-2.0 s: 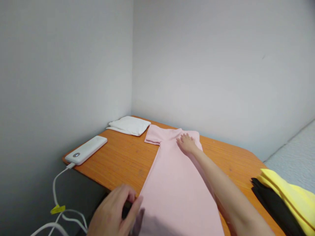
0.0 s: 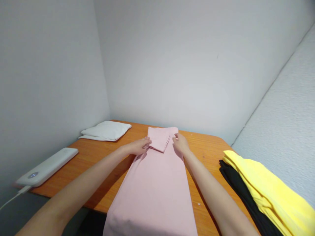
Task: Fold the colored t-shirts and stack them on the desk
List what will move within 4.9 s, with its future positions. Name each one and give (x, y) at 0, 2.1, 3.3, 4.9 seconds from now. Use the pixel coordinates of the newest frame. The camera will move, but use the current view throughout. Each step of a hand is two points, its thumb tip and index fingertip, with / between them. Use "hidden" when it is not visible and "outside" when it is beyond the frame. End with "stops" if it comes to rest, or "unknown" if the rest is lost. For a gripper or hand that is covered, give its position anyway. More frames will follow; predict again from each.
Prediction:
pink t-shirt: (155, 184) (164, 204) (157, 207) hidden
right hand: (173, 138)/(173, 135) outside outside unknown

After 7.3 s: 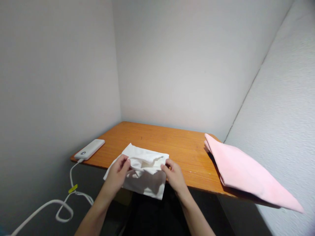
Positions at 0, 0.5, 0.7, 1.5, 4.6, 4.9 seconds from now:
white t-shirt: (142, 170) (162, 168) (172, 155) (161, 164) (141, 152) (135, 161)
left hand: (132, 160)/(130, 165) (92, 129)/(92, 127) (88, 124)/(87, 116) (146, 130)/(145, 128) (133, 160)/(133, 164) (106, 167)/(103, 171)

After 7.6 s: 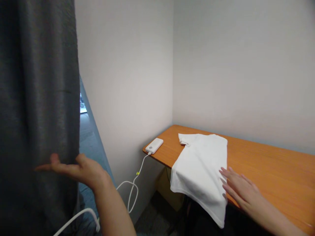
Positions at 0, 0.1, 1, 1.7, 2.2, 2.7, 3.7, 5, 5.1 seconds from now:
white t-shirt: (203, 167) (203, 167) (200, 168) (214, 179) (214, 171) (214, 177) (209, 172) (215, 180) (217, 179)
right hand: (225, 192)/(219, 174) (221, 196)/(215, 177) (217, 158)/(217, 151) (230, 157)/(233, 151) (231, 156)/(234, 150) (225, 154)/(228, 149) (200, 148)/(207, 142) (213, 145)/(215, 139) (220, 152)/(221, 144)

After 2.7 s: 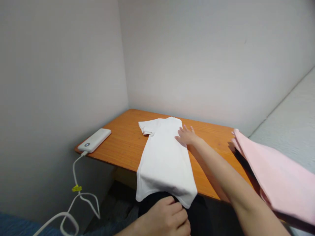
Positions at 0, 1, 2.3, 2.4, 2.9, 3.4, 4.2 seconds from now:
white t-shirt: (165, 159) (160, 156) (165, 164) (166, 165) (166, 162) (179, 192) (176, 155)
right hand: (174, 136)/(177, 130) (153, 134)/(161, 126) (165, 129)/(167, 123) (171, 135)/(172, 128) (200, 197)/(183, 186) (223, 203)/(209, 198) (194, 160)/(191, 159)

